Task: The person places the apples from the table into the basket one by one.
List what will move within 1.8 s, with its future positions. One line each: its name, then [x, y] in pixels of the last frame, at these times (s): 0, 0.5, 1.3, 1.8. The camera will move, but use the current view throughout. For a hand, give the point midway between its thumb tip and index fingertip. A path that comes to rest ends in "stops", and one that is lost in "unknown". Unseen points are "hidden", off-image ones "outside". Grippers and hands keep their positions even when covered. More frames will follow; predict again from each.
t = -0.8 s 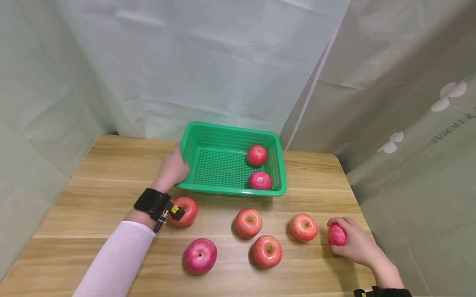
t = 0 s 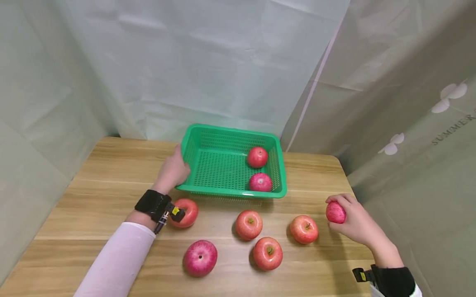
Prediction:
dark pink-red apple: [336, 212] [323, 192] [294, 173] [279, 167]
right hand: [321, 214] [307, 193] [280, 173] [263, 169]

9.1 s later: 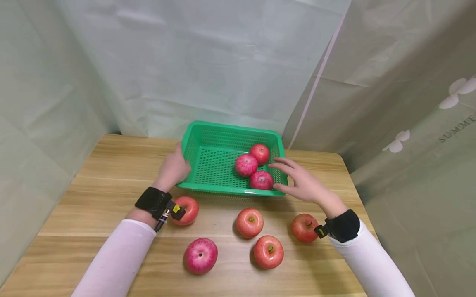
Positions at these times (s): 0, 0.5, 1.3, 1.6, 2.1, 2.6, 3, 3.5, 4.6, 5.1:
right hand: [263, 177] [275, 182] [284, 195] [287, 203] [286, 218] [287, 224] [287, 226] [285, 228] stops

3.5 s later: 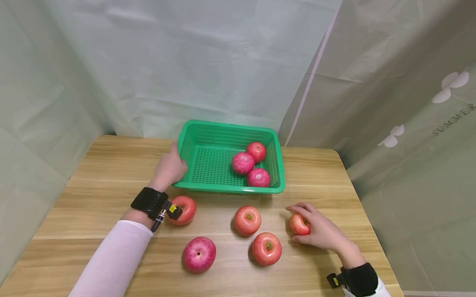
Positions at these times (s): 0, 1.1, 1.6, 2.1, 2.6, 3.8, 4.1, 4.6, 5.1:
orange-red apple: [301, 224] [300, 225] [300, 225] [300, 222] [305, 213] [298, 178] [291, 177] [281, 172] [269, 161]
right hand: [283, 225] [284, 228] [284, 227] [285, 225] [291, 214] [283, 177] [275, 176] [265, 172] [253, 163]

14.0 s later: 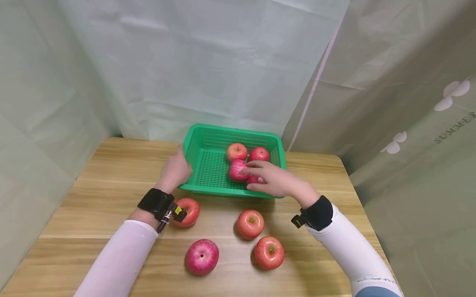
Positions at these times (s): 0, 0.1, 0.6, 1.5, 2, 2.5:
right hand: [237, 181] [239, 183] [252, 199] [260, 253] [257, 257] [256, 260]

